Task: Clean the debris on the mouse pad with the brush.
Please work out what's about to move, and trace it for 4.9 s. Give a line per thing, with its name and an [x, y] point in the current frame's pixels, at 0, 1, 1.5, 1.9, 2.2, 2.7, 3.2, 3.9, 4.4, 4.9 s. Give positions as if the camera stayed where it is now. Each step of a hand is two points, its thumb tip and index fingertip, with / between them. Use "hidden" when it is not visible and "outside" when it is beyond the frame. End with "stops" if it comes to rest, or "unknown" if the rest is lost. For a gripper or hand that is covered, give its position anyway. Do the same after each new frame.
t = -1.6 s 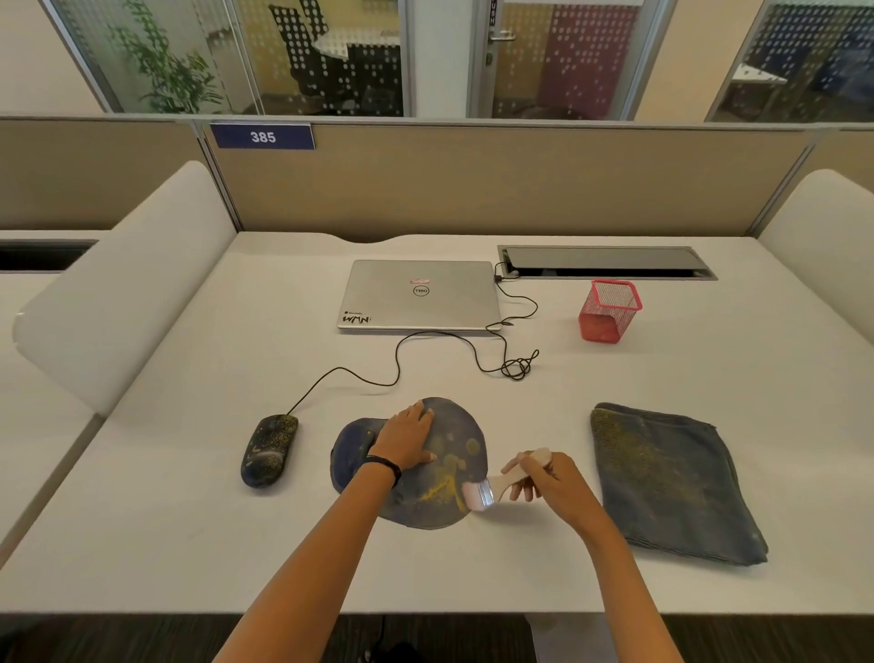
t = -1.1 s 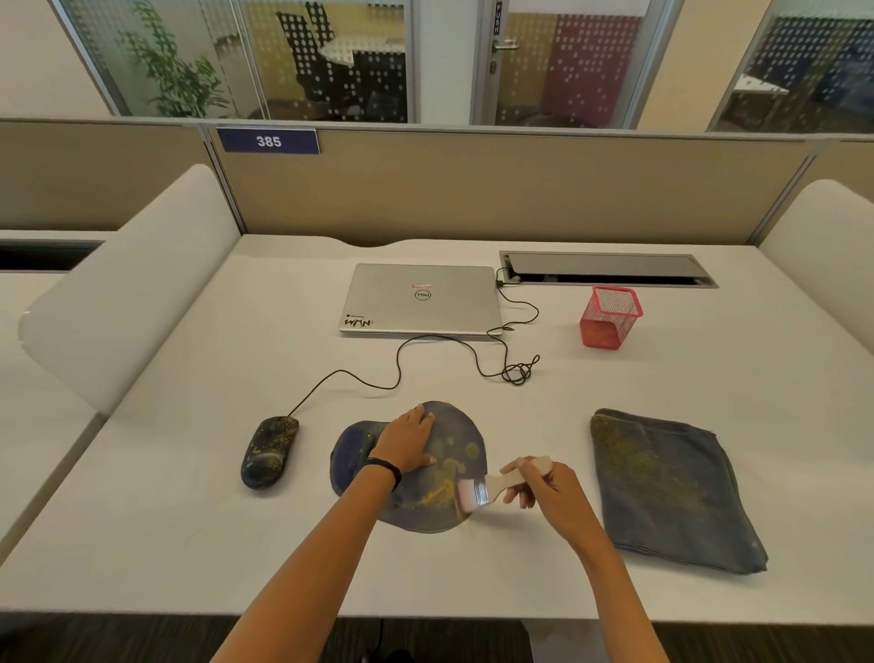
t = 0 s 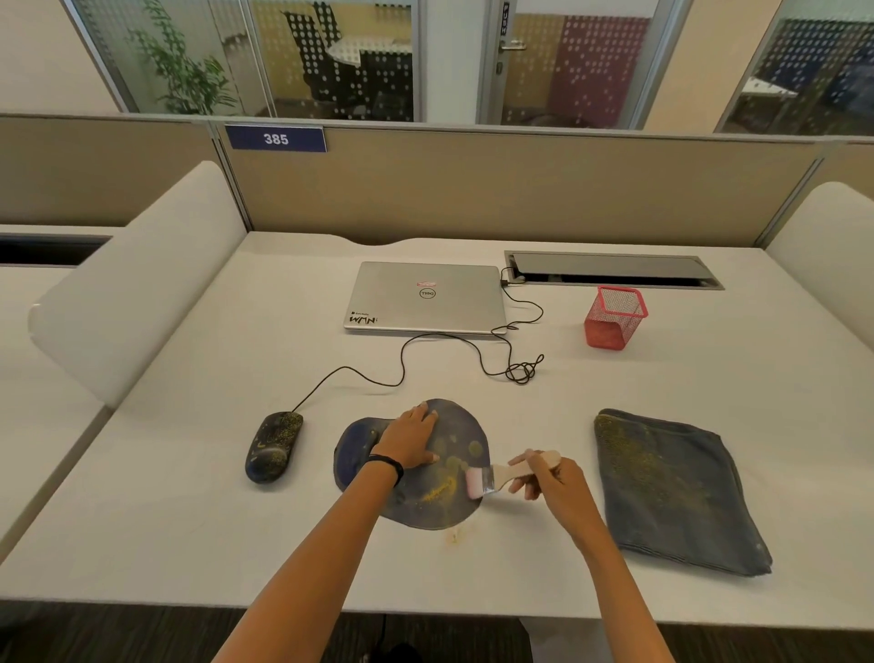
flat wooden-handled brush with pink bristles: [508, 473] [488, 481] [476, 509] [497, 481] [498, 472] [496, 473] [496, 473] [493, 487] [477, 491] [480, 487]
right hand: [530, 452]/[507, 467] [508, 456]/[486, 473] [492, 469]/[473, 494] [515, 455]/[494, 474] [519, 453]/[496, 464] [519, 452]/[494, 464] [517, 455]/[494, 468] [507, 465]/[487, 482] [480, 482]/[468, 485] [477, 482]/[475, 488]

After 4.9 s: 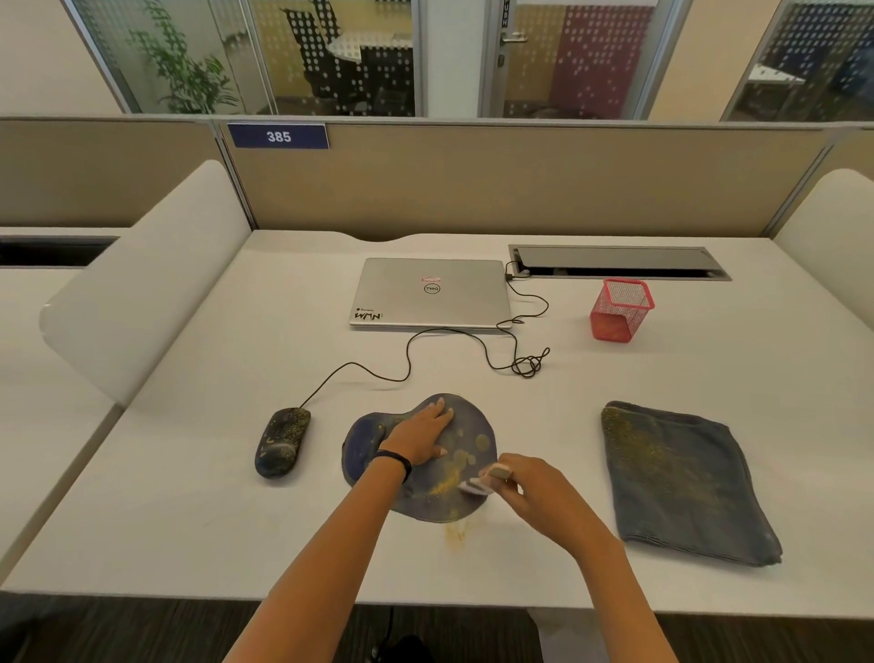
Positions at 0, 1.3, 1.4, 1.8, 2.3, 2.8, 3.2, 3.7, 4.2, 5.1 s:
flat wooden-handled brush with pink bristles: [488, 480] [483, 460] [480, 467] [484, 469] [478, 461] [482, 483] [479, 478] [487, 490] [489, 480] [480, 489]
right hand: [485, 475]/[483, 481] [479, 461]/[470, 446] [476, 466]/[464, 452] [479, 468]/[470, 459] [475, 469]/[463, 459] [480, 483]/[473, 487] [482, 484]/[471, 484] [486, 490]/[475, 494] [492, 481]/[471, 481] [480, 489]/[466, 484]

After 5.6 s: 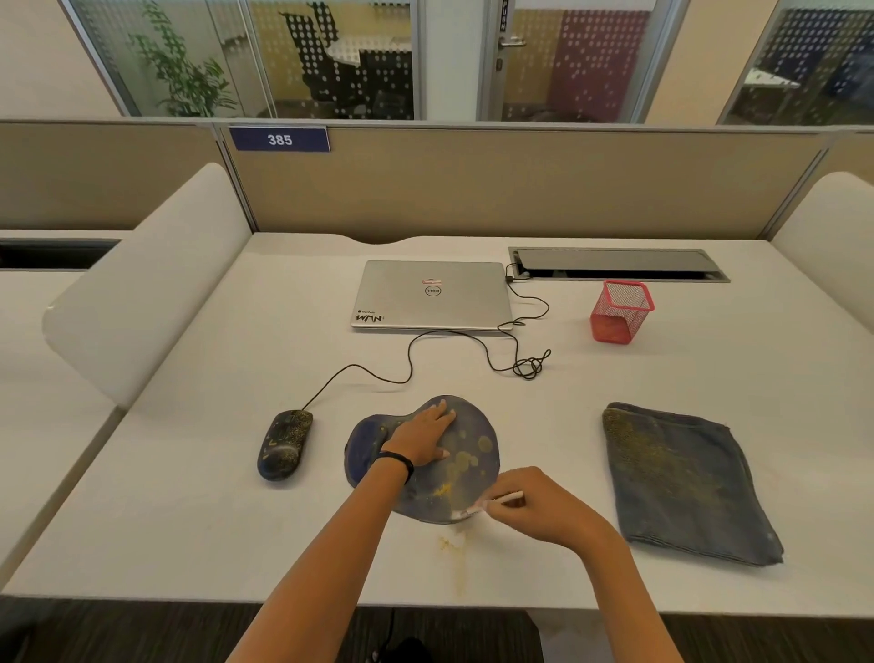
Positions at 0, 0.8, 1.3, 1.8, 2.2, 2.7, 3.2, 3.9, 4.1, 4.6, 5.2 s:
flat wooden-handled brush with pink bristles: [488, 503] [481, 499] [482, 509] [477, 484] [471, 474] [486, 455] [461, 431] [484, 436] [488, 457] [480, 463] [451, 484]
left hand: [446, 448]/[453, 404] [445, 448]/[453, 404] [445, 448]/[453, 403] [445, 447]/[454, 404] [444, 448]/[452, 403] [445, 448]/[453, 405] [436, 422]/[452, 411] [443, 433]/[454, 405] stops
right hand: [485, 500]/[472, 504] [477, 498]/[462, 494] [484, 513]/[463, 513] [475, 488]/[456, 482] [470, 479]/[450, 470] [479, 452]/[470, 442] [454, 429]/[448, 422] [477, 433]/[472, 426] [478, 458]/[481, 457] [470, 459]/[492, 487] [445, 480]/[451, 493]

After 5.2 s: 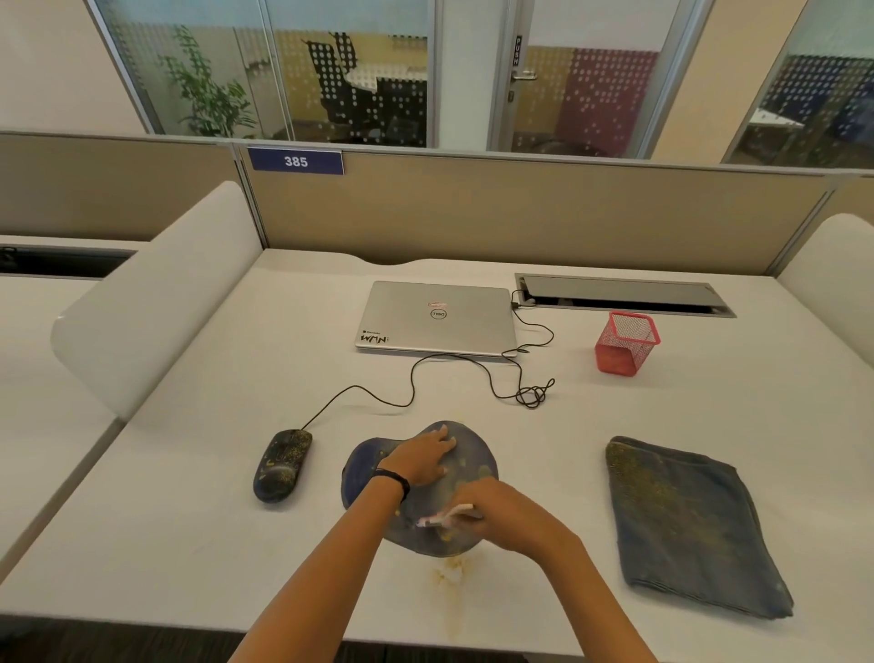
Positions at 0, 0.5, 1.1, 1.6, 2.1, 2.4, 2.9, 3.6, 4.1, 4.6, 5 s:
flat wooden-handled brush with pink bristles: [449, 515] [445, 524] [465, 498] [477, 512] [483, 508] [483, 488] [497, 510] [490, 514] [488, 492] [488, 519] [491, 522]
right hand: [443, 511]/[449, 525] [444, 521]/[437, 527] [461, 499]/[449, 494] [469, 504]/[494, 523] [483, 497]/[488, 518] [484, 476]/[482, 495] [494, 480]/[487, 501] [487, 489]/[480, 515] [489, 478]/[476, 501] [485, 493]/[478, 525] [490, 493]/[481, 521]

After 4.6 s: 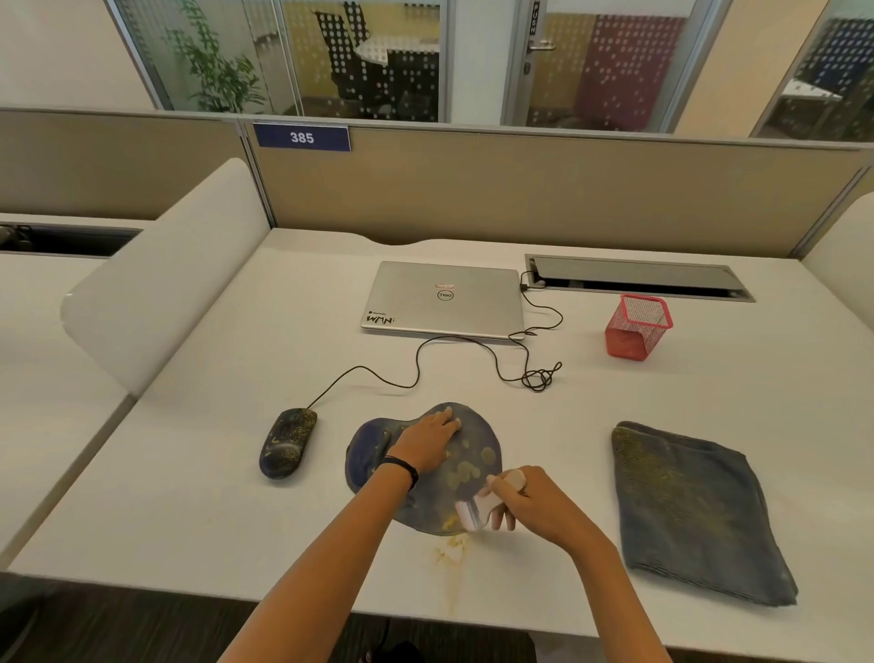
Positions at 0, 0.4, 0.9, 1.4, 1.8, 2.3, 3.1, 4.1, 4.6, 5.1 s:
flat wooden-handled brush with pink bristles: [489, 500] [492, 504] [493, 478] [484, 506] [483, 507] [477, 507] [472, 513] [494, 455] [501, 443] [498, 441]
left hand: [446, 444]/[459, 411] [448, 444]/[460, 412] [446, 446]/[458, 413] [447, 443]/[460, 411] [447, 442]/[460, 411] [447, 443]/[460, 411] [446, 445]/[459, 412] [435, 428]/[458, 415] stops
right hand: [486, 475]/[479, 506] [492, 475]/[482, 503] [494, 463]/[479, 484] [486, 479]/[470, 502] [490, 484]/[469, 502] [485, 484]/[464, 500] [484, 485]/[460, 502] [503, 449]/[488, 451] [518, 435]/[493, 436] [515, 435]/[491, 435]

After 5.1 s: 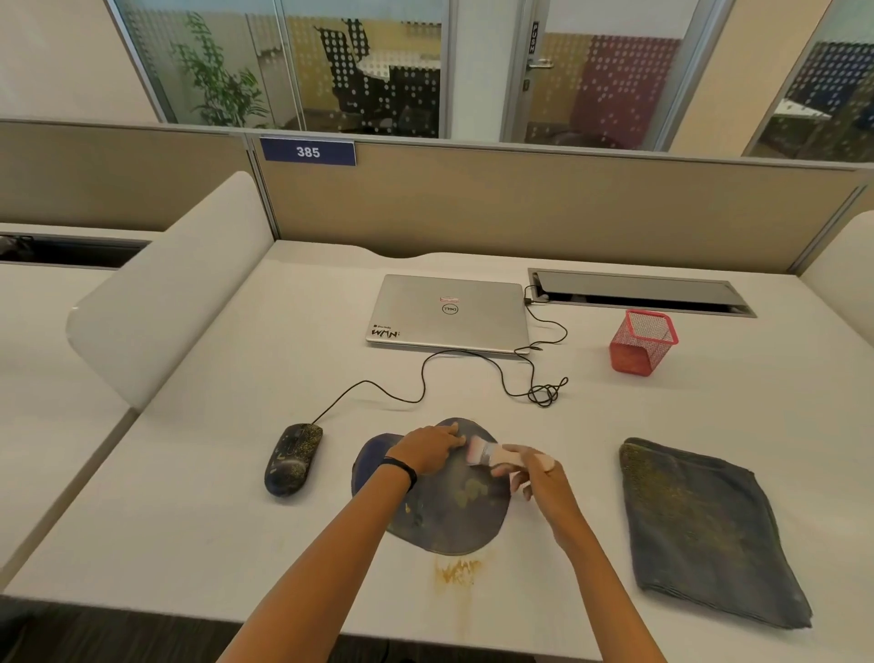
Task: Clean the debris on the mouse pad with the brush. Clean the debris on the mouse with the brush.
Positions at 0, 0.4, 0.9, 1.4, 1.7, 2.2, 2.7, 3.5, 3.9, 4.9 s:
flat wooden-handled brush with pink bristles: [507, 458] [516, 468] [504, 494] [477, 538] [479, 537] [469, 472] [380, 426] [333, 419] [327, 428] [329, 452]
left hand: [445, 445]/[464, 434] [457, 444]/[465, 432] [455, 451]/[463, 433] [455, 451]/[464, 432] [454, 451]/[465, 430] [385, 450]/[389, 410] [293, 491]/[253, 441] [292, 489]/[264, 443] [292, 488]/[264, 443] [291, 487]/[271, 445]
right hand: [524, 452]/[500, 452] [534, 462]/[510, 461] [520, 486]/[494, 488] [495, 511]/[470, 528] [496, 508]/[470, 528] [484, 472]/[458, 472] [386, 431]/[367, 420] [336, 421]/[323, 416] [329, 430]/[321, 422] [319, 444]/[312, 430]

